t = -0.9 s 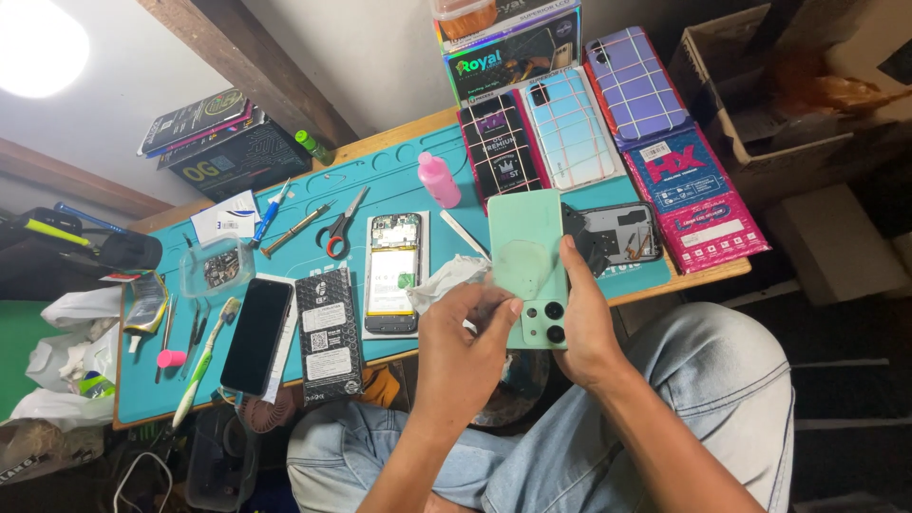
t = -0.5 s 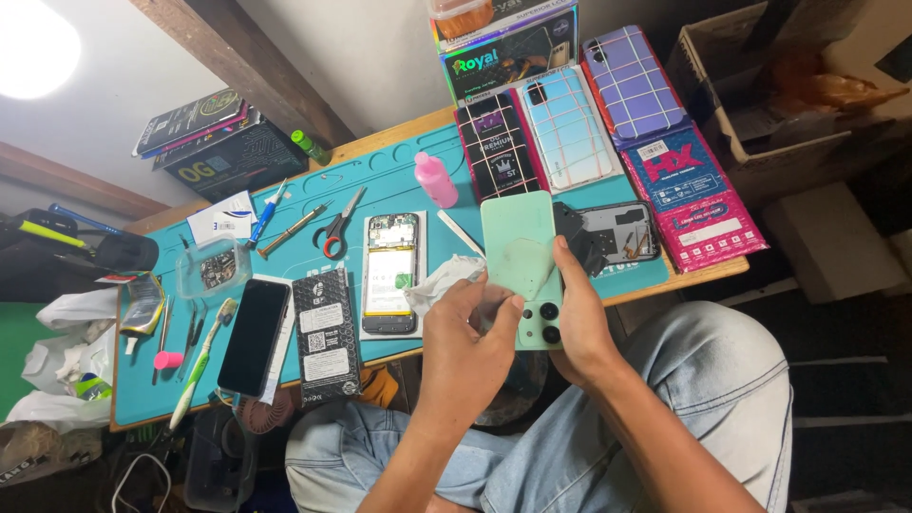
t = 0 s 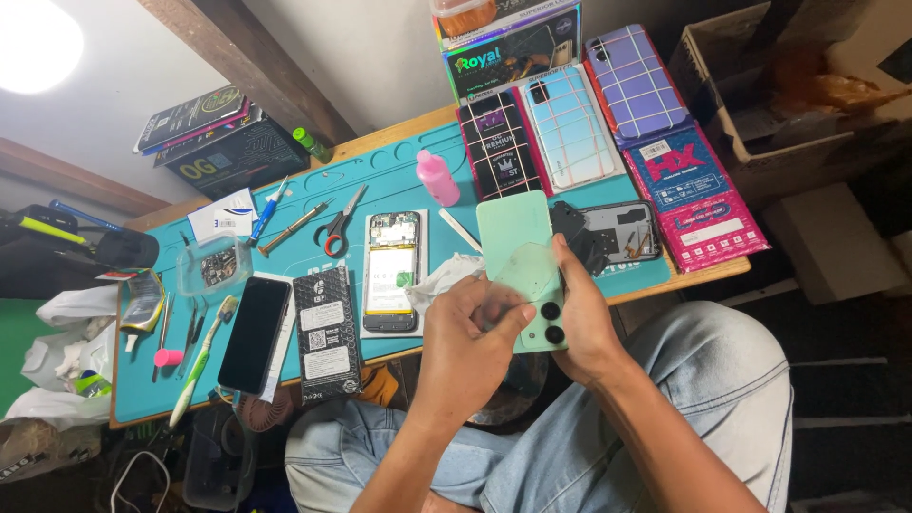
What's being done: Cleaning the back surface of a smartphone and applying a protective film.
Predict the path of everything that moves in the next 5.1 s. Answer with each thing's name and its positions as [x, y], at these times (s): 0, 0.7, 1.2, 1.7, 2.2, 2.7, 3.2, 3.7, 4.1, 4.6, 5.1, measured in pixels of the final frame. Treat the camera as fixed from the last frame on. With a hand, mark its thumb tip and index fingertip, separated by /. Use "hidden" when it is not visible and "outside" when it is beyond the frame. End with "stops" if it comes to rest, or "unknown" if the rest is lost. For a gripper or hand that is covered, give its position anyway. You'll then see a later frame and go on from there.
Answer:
mint green smartphone: [523, 271] [523, 271] [521, 270] [533, 265] [552, 256] [565, 255] [582, 255] [597, 253] [584, 191] [597, 205] [613, 209]
thin clear plastic sheet: [516, 284] [518, 285] [515, 285] [504, 292] [498, 296] [501, 307] [492, 306] [497, 299] [479, 258] [488, 261] [493, 262]
left hand: [528, 306]/[521, 304] [538, 312]/[531, 309] [527, 307]/[532, 313] [519, 317]/[518, 322] [511, 319]/[508, 314] [520, 322]/[515, 334] [520, 320]/[526, 326] [535, 310]/[534, 314] [525, 263]/[535, 276] [532, 268]/[535, 280] [523, 273]/[531, 279]
right hand: [552, 225]/[512, 259] [552, 229]/[521, 266] [558, 235]/[512, 261] [571, 230]/[520, 236] [597, 230]/[524, 229] [613, 235]/[533, 234] [633, 237]/[547, 215] [660, 241]/[572, 208] [652, 174]/[542, 153] [664, 201]/[564, 169] [680, 205]/[579, 169]

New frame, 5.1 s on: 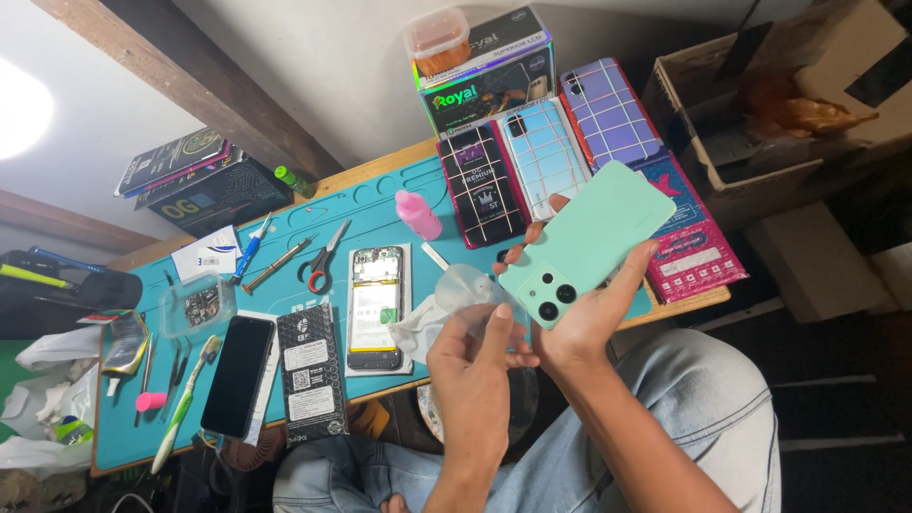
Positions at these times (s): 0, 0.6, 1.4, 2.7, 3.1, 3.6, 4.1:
thin clear plastic sheet: [473, 298] [467, 292] [480, 292] [495, 277] stops
left hand: [503, 309]/[511, 313] [503, 302]/[508, 312] [520, 305]/[522, 318] [524, 312]/[525, 311] [508, 312]/[521, 320] stops
right hand: [652, 242]/[553, 206] [645, 238]/[538, 208] [643, 237]/[544, 211] [632, 277]/[637, 246] [635, 267]/[628, 230] [635, 254]/[549, 215] [635, 249]/[532, 221]

